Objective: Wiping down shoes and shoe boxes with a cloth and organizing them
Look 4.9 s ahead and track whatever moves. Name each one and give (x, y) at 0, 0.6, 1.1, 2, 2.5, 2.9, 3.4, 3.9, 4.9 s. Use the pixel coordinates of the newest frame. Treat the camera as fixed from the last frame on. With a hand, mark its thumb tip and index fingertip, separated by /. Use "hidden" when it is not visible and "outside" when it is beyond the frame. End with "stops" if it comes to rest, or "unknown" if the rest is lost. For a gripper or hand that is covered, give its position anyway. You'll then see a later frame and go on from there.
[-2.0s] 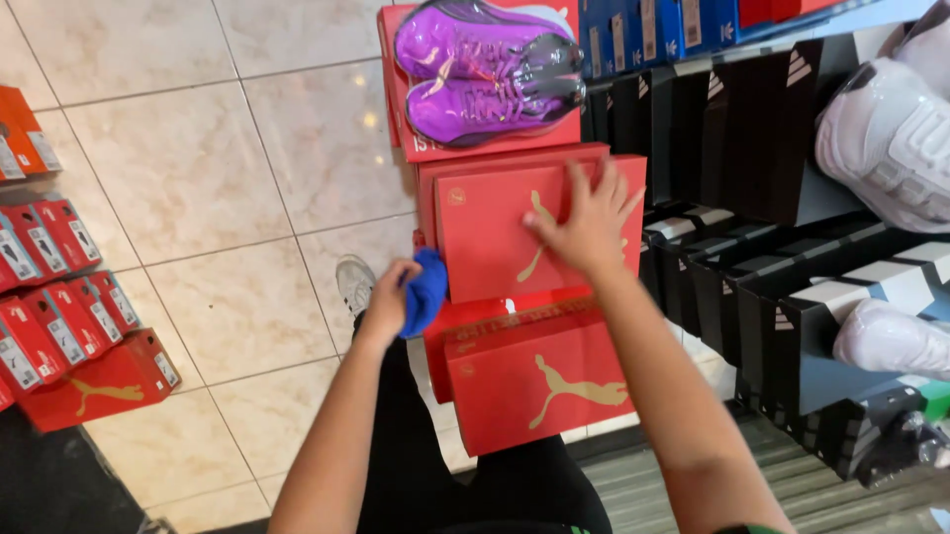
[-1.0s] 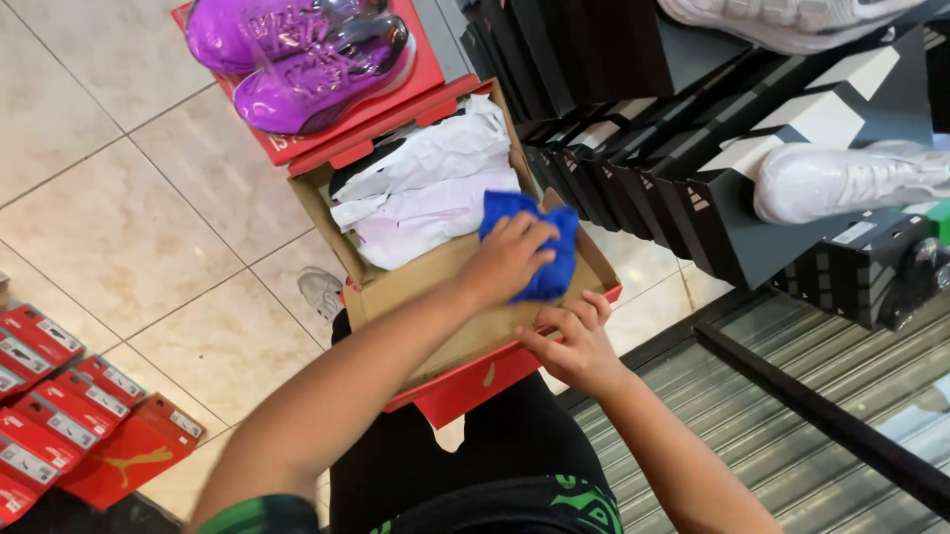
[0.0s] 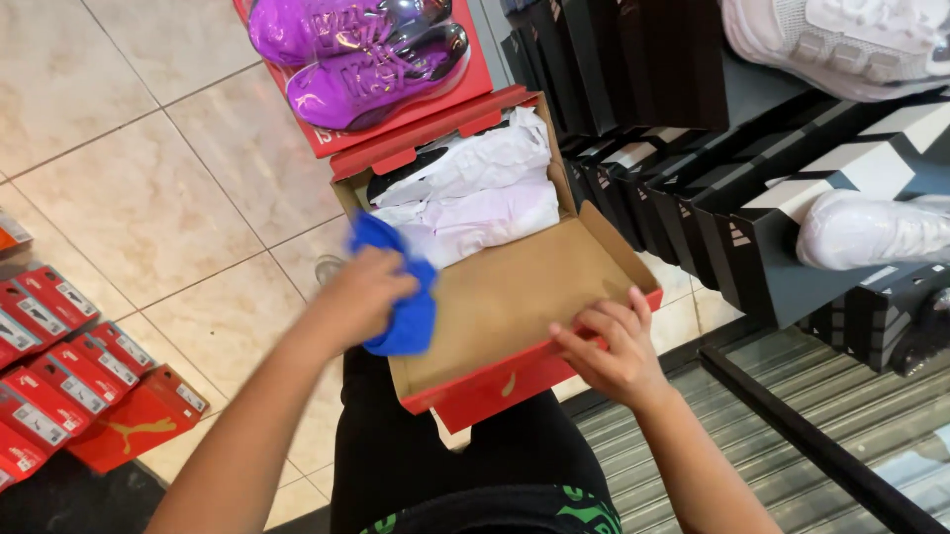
blue cloth: (398, 289) (371, 293) (307, 356) outside (189, 463) (195, 435) (198, 473) outside (451, 144)
red Puma shoe box: (487, 260) (453, 190) (406, 237) outside (124, 462) (121, 441) (97, 442) stops
red Puma shoe box: hidden hidden hidden (405, 227) (405, 227) (405, 227) (405, 227) (405, 227) (415, 173)
left hand: (386, 296)/(414, 293) (396, 223)/(347, 199) (316, 288)/(295, 248) outside (142, 470)/(127, 474) (126, 450)/(114, 457) (178, 481)/(194, 476) outside (364, 177)/(324, 178)
right hand: (559, 351)/(553, 334) (514, 130)/(526, 131) (511, 187)/(523, 100) (250, 519)/(262, 482) (163, 444)/(189, 403) (142, 432)/(151, 406) (188, 466)/(200, 440) (320, 512)/(324, 466) (409, 182)/(421, 123)

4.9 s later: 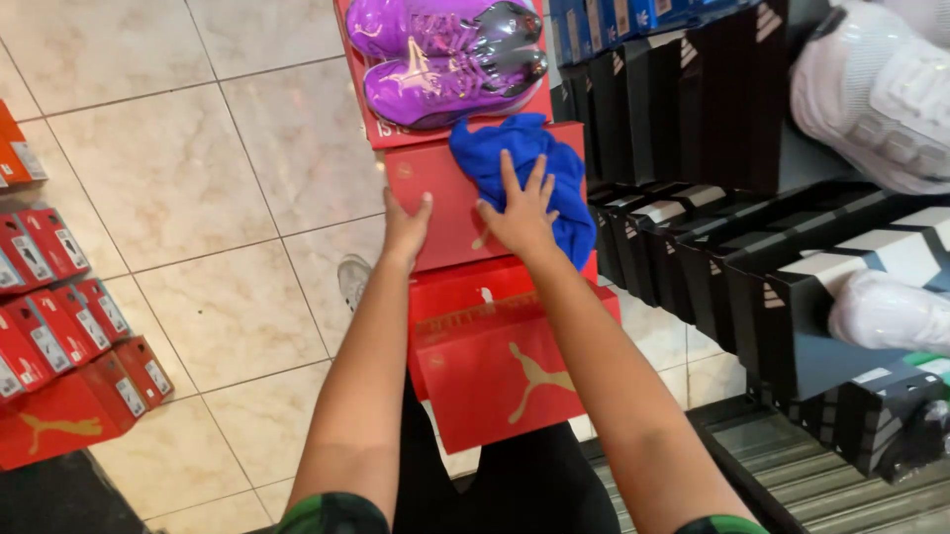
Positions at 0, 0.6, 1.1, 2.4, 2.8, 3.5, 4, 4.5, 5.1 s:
blue cloth: (527, 178) (585, 145) (579, 133) (733, 229) (584, 392) (437, 295) (588, 252) (683, 382) (520, 493)
red Puma shoe box: (478, 200) (492, 197) (490, 199) (549, 351) (529, 409) (538, 440) (539, 419) (542, 416) (547, 454)
left hand: (429, 194)/(386, 187) (428, 197)/(396, 182) (432, 186)/(390, 180) (437, 402)/(403, 345) (450, 450)/(426, 416) (456, 464)/(426, 419) (447, 440)/(414, 412) (439, 435)/(404, 404) (454, 460)/(409, 407)
right hand: (478, 206)/(503, 154) (553, 177)/(563, 143) (573, 148)/(593, 135) (738, 309)/(745, 280) (577, 452)/(583, 389) (437, 341)/(468, 321) (606, 271)/(607, 267) (678, 402)/(670, 384) (498, 490)/(486, 471)

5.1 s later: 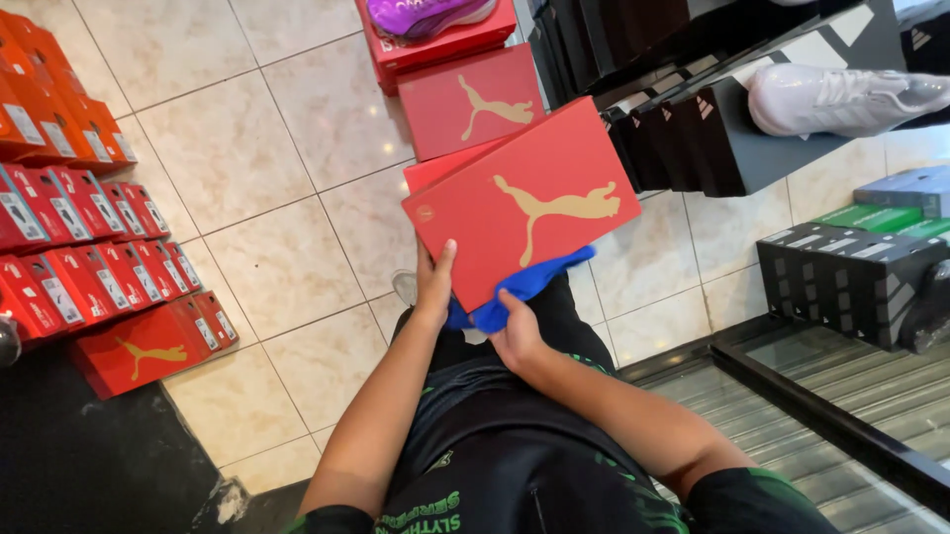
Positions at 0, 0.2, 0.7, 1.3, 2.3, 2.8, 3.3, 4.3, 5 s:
blue cloth: (520, 289) (462, 339) (451, 303) (396, 220) (536, 187) (645, 217) (566, 294) (673, 153) (643, 222)
red Puma shoe box: (522, 205) (514, 206) (501, 203) (513, 206) (513, 209) (533, 202) (559, 254) (550, 232) (529, 205)
left hand: (457, 230)/(423, 214) (456, 231)/(422, 211) (447, 311)/(430, 278) (396, 206)/(381, 187) (439, 243)/(397, 212) (465, 274)/(391, 249) (512, 369)/(500, 371) (483, 331)/(477, 313) (427, 204)/(392, 189)
right hand: (500, 281)/(492, 280) (465, 329)/(462, 331) (453, 267)/(453, 276) (495, 244)/(496, 166) (560, 178)/(541, 146) (644, 209)/(656, 171) (546, 296)/(520, 267) (690, 163)/(682, 115) (611, 151)/(610, 145)

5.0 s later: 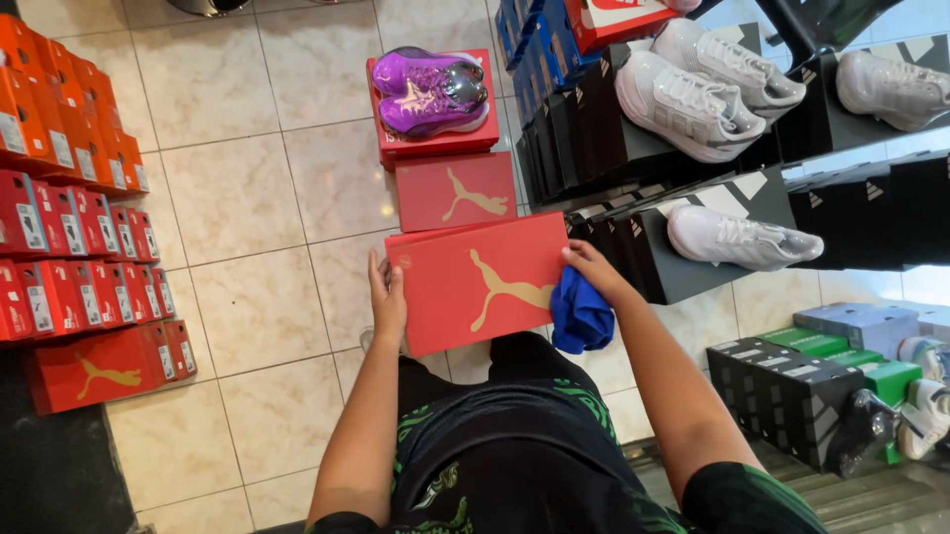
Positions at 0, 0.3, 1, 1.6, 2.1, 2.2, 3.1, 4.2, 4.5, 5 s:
blue cloth: (580, 310) (585, 322) (592, 357) (388, 482) (242, 417) (237, 416) (136, 404) (396, 369) (535, 341) (515, 235)
red Puma shoe box: (482, 282) (489, 293) (455, 345) (238, 506) (127, 416) (125, 413) (86, 401) (105, 354) stops
left hand: (398, 269)/(370, 252) (410, 273)/(413, 272) (365, 338)/(367, 328) (118, 530)/(147, 526) (100, 460)/(91, 474) (110, 445)/(100, 459) unknown
right hand: (556, 248)/(560, 243) (545, 262)/(550, 268) (543, 314)/(544, 319) (339, 451)/(345, 448) (191, 394)/(219, 371) (186, 389)/(215, 367) (98, 383)/(112, 384) (404, 403)/(421, 363) (532, 342)/(530, 325) (516, 243)/(535, 220)

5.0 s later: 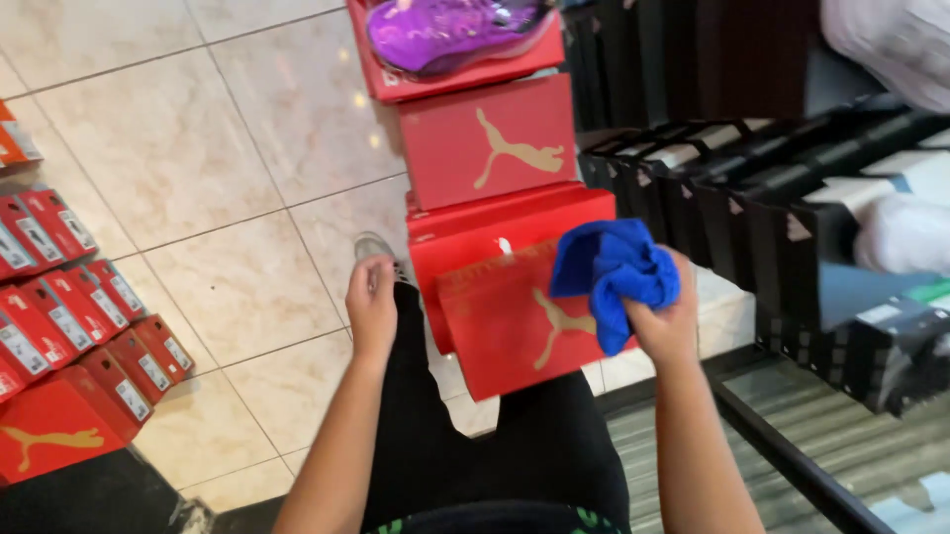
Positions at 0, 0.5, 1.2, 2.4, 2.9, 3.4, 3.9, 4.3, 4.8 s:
blue cloth: (616, 276) (590, 124) (584, 129) (786, 224) (717, 352) (647, 351) (639, 320) (450, 298) (657, 269)
red Puma shoe box: (490, 141) (491, 145) (495, 148) (590, 249) (591, 381) (561, 363) (540, 358) (561, 355) (549, 356)
left hand: (390, 264)/(386, 261) (435, 136)/(400, 146) (448, 131)/(419, 135) (497, 255)/(434, 231) (520, 401)/(463, 374) (486, 376)/(435, 350) (480, 370)/(439, 347) (474, 363)/(433, 343) (468, 362)/(436, 346)
right hand: (620, 291)/(650, 253) (580, 125)/(585, 119) (565, 116)/(564, 125) (763, 210)/(728, 195) (698, 347)/(700, 306) (619, 352)/(656, 308) (586, 335)/(605, 288) (418, 291)/(440, 256) (679, 259)/(681, 239)

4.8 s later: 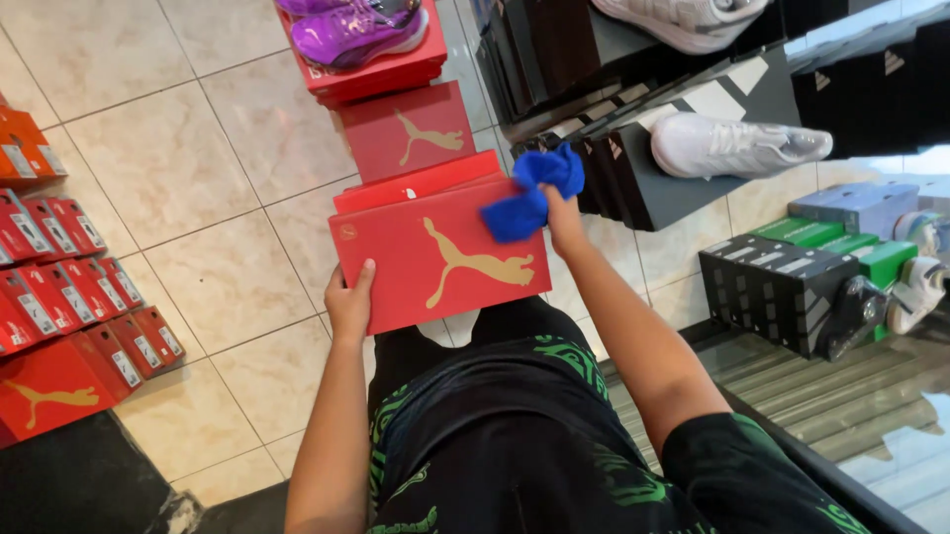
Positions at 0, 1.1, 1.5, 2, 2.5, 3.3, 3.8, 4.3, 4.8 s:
blue cloth: (531, 193) (384, 353) (356, 296) (354, 323) (325, 307) (508, 334) (476, 345) (500, 299) (543, 323)
red Puma shoe box: (441, 257) (437, 256) (446, 250) (442, 248) (466, 239) (474, 295) (477, 287) (467, 281) (466, 282)
left hand: (372, 259)/(353, 255) (359, 336)/(351, 290) (341, 284)/(338, 266) (353, 289)/(352, 275) (402, 308)/(396, 279) (503, 351)/(509, 329) (482, 368)/(479, 352) (512, 307)/(518, 298) (548, 324)/(555, 320)
right hand: (541, 179)/(549, 169) (367, 337)/(372, 311) (463, 287)/(466, 208) (468, 266)/(483, 193) (600, 181)/(579, 169) (603, 312)/(596, 282) (612, 314)/(602, 290) (601, 315)/(592, 289) (603, 316)/(596, 292)

